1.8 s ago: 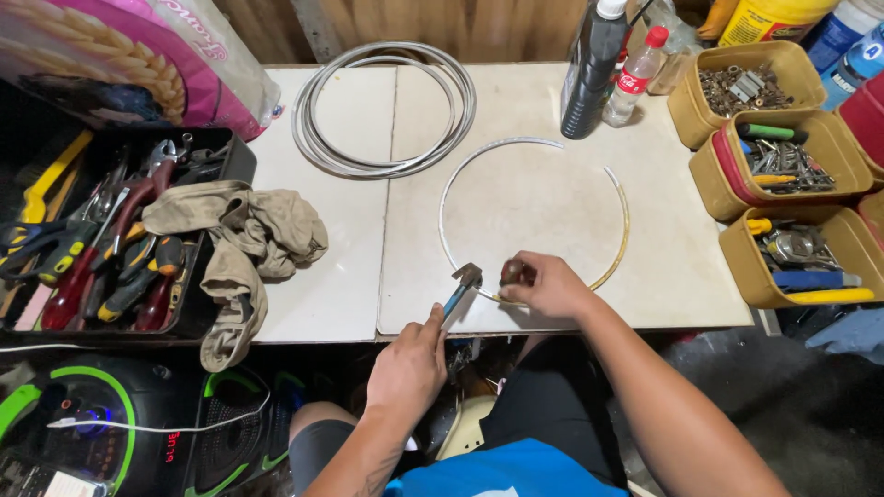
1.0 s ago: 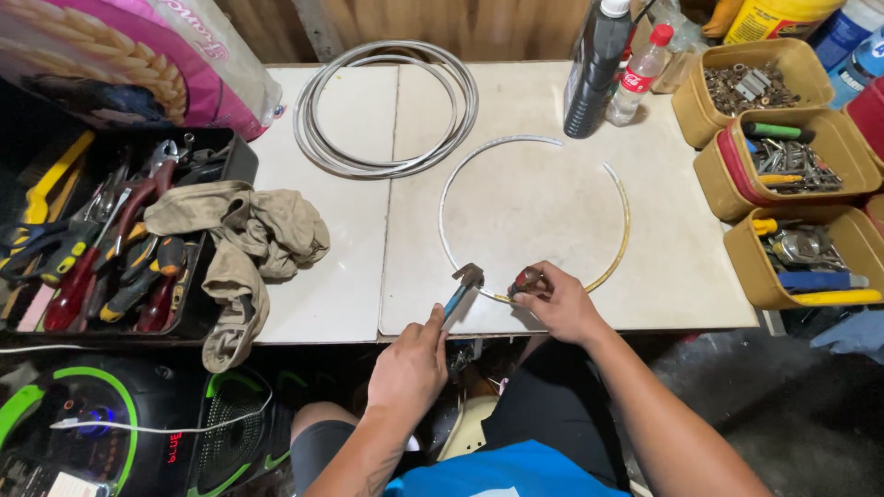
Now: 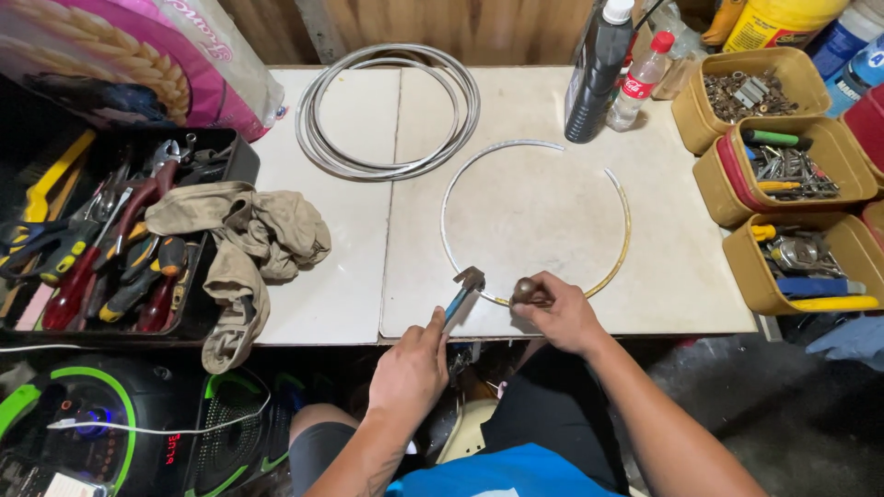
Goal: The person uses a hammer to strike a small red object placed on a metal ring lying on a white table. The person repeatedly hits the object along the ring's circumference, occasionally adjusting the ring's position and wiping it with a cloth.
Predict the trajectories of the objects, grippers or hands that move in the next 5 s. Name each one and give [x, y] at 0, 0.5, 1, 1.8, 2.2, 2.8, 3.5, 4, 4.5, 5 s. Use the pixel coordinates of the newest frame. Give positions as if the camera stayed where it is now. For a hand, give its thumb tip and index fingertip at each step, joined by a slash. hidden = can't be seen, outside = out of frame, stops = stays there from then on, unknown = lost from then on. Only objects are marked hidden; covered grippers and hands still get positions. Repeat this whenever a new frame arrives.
blue-handled claw hammer: [450, 311] [450, 312] [449, 312] [449, 311] [450, 312] [492, 298] [458, 317] [459, 316] [457, 315] [445, 310]
small red-handled punch tool: [525, 291] [527, 288] [529, 284] [528, 283] [526, 287] [524, 289] [523, 290] [528, 279] [542, 274] [530, 278]
left hand: [445, 343]/[440, 310] [444, 343]/[440, 310] [445, 343]/[440, 310] [446, 345]/[441, 310] [447, 343]/[442, 310] [485, 331]/[486, 292] [454, 346]/[451, 311] [452, 347]/[450, 312] [451, 345]/[447, 311] [440, 338]/[435, 306]
right hand: [518, 308]/[522, 294] [520, 302]/[523, 287] [523, 298]/[524, 284] [524, 299]/[525, 286] [521, 304]/[519, 288] [519, 303]/[519, 287] [518, 301]/[516, 279] [528, 280]/[526, 282] [540, 281]/[539, 271] [531, 282]/[529, 272]

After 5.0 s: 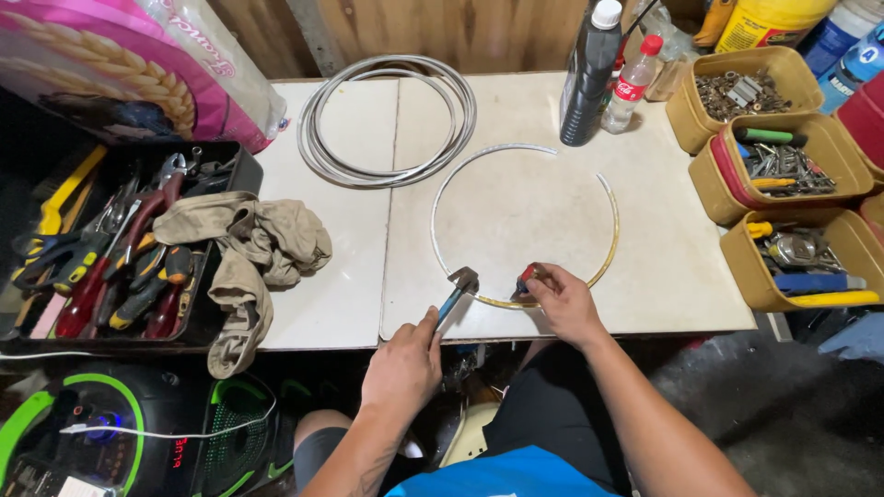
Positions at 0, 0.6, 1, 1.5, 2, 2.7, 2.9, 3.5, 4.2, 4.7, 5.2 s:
blue-handled claw hammer: [443, 312] [448, 308] [485, 321] [453, 312] [451, 324] [449, 322] [453, 314] [458, 313] [471, 306] [483, 309] [480, 313]
small red-handled punch tool: [528, 279] [534, 273] [549, 264] [532, 270] [522, 282] [514, 284] [516, 281] [516, 282] [515, 285] [518, 288] [518, 293]
open silver and gold metal ring: [525, 226] [525, 226] [525, 226] [525, 226] [525, 226] [525, 226] [525, 226] [525, 226] [525, 226] [517, 228] [508, 231]
left hand: [439, 340]/[434, 309] [442, 340]/[439, 308] [474, 357]/[478, 317] [448, 346]/[444, 312] [445, 353]/[442, 321] [443, 350]/[440, 318] [447, 345]/[443, 311] [451, 343]/[447, 310] [463, 338]/[463, 302] [471, 343]/[476, 306] [470, 346]/[473, 309]
right hand: [529, 283]/[527, 273] [540, 273]/[538, 265] [560, 264]/[553, 263] [530, 281]/[536, 263] [515, 294]/[520, 272] [505, 300]/[509, 273] [509, 296]/[510, 272] [509, 296]/[510, 272] [510, 302]/[506, 275] stops

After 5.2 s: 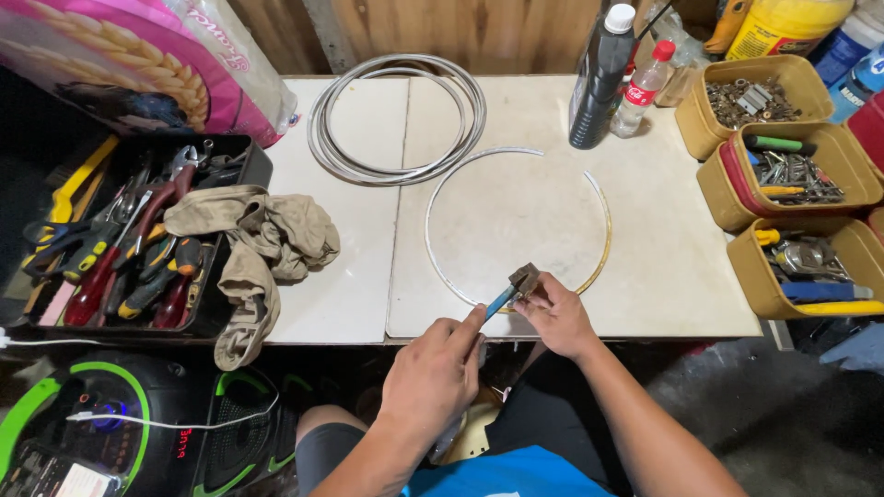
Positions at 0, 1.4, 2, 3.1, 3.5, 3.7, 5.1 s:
blue-handled claw hammer: [489, 311] [489, 313] [495, 318] [491, 315] [491, 314] [491, 318] [456, 325]
left hand: [479, 343]/[482, 306] [479, 347]/[482, 309] [484, 352]/[487, 313] [478, 350]/[481, 313] [479, 348]/[480, 311] [480, 349]/[481, 313] [450, 356]/[449, 323]

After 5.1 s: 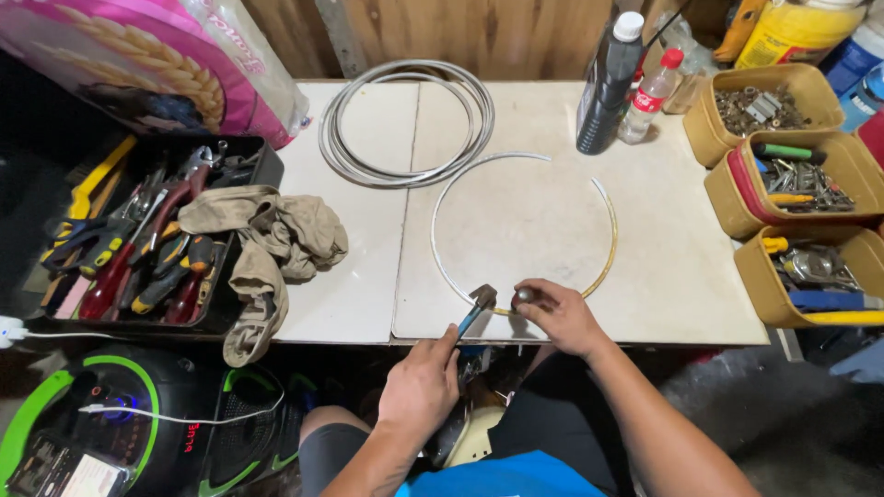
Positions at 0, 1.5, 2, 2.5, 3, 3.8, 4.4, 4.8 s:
blue-handled claw hammer: [461, 327] [464, 327] [455, 320] [444, 314] [427, 361] [456, 307] stops
small red-handled punch tool: [524, 297] [521, 284] [510, 309] [519, 290] [520, 282] [521, 273] stops
open silver and gold metal ring: [524, 235] [526, 237] [543, 241] [548, 240] [557, 230] [539, 224] stops
left hand: [455, 358]/[455, 326] [455, 360]/[455, 326] [451, 350]/[449, 317] [436, 340]/[435, 311] [418, 369]/[428, 351] [451, 332]/[450, 305] stops
right hand: [519, 309]/[516, 291] [518, 282]/[515, 289] [504, 321]/[508, 301] [514, 291]/[512, 291] [513, 286]/[513, 280] [516, 273]/[515, 275] [520, 291]/[523, 269] [517, 290]/[521, 269]

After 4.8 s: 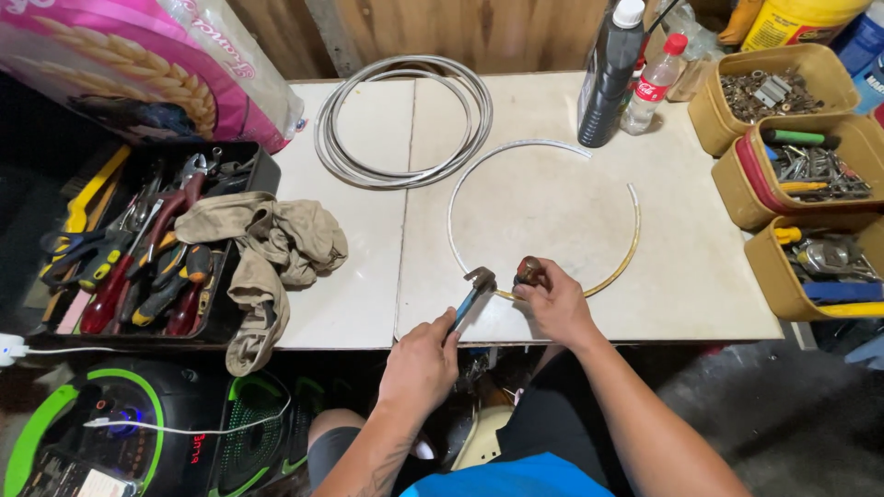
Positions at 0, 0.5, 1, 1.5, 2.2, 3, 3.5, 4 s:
blue-handled claw hammer: [460, 312] [461, 300] [485, 302] [484, 297] [484, 304] [492, 305] [474, 316] [459, 316]
left hand: [454, 337]/[453, 309] [460, 327]/[457, 292] [480, 327]/[481, 289] [481, 324]/[480, 287] [480, 331]/[481, 295] [484, 333]/[485, 297] [472, 340]/[470, 306] [457, 341]/[453, 311]

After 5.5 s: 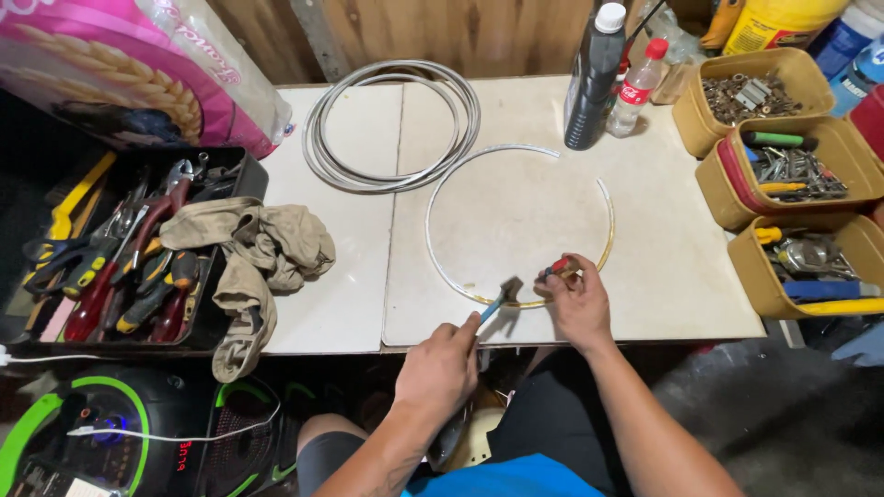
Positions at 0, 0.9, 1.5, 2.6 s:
blue-handled claw hammer: [482, 319] [349, 294] stops
small red-handled punch tool: [555, 269] [555, 309] [584, 300] [585, 308]
left hand: [475, 347]/[476, 313] [371, 317]/[373, 303] [523, 348]/[519, 314] [379, 393]/[375, 374]
right hand: [552, 276]/[564, 258] [553, 317]/[551, 307] [567, 304]/[573, 299] [560, 303]/[570, 303]

